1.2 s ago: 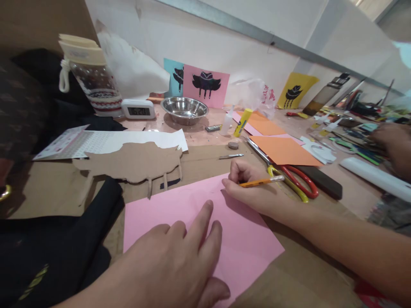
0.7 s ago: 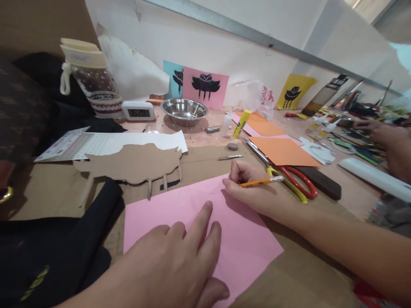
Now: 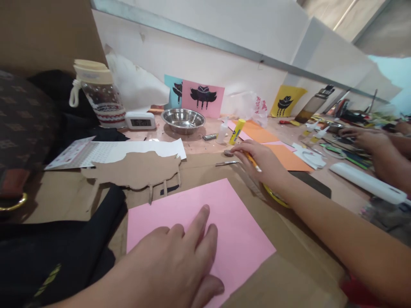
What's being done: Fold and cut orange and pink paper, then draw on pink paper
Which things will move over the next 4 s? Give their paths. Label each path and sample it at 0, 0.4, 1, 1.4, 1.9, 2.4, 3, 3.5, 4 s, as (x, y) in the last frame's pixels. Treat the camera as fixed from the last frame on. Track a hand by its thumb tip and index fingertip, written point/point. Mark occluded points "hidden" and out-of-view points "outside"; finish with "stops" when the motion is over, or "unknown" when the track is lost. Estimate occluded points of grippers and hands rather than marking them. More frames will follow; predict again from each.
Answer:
orange pencil: (252, 161) (238, 157) (240, 201) (241, 205) (240, 194) (266, 160) (243, 176) (260, 179) (244, 185)
small gray eraser: (229, 153) (228, 153) (214, 194) (216, 193) (219, 184) (225, 171) (231, 160) stops
left hand: (207, 274)/(213, 236) (206, 274)/(209, 248) (205, 269)/(213, 224) (205, 266)/(212, 225) (206, 272)/(213, 226) (203, 270)/(211, 226) (202, 272)/(212, 226) (209, 273)/(213, 228) (213, 264)/(217, 230)
right hand: (235, 153)/(230, 154) (230, 154)/(228, 152) (218, 193)/(211, 197) (228, 194)/(215, 198) (227, 186)/(216, 186) (237, 150)/(229, 167) (225, 163)/(216, 184) (228, 172)/(221, 176) (212, 187)/(225, 189)

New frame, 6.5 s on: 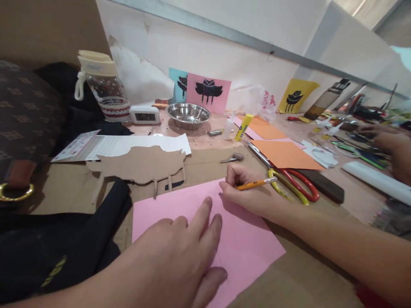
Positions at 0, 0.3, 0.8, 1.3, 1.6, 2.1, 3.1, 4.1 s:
orange pencil: (254, 184) (253, 183) (256, 184) (252, 185) (251, 185) (256, 168) (255, 202) (262, 185)
small gray eraser: (238, 156) (238, 156) (238, 156) (238, 156) (238, 156) (234, 166) (221, 193) (229, 173)
left hand: (214, 265)/(220, 222) (212, 268)/(218, 225) (210, 269)/(216, 224) (211, 265)/(220, 229) stops
right hand: (221, 185)/(234, 188) (222, 184)/(233, 188) (224, 183)/(235, 187) (219, 185)/(233, 188) (221, 185)/(234, 189) (234, 160)/(228, 160) (233, 197)/(220, 197) (241, 175)/(228, 176)

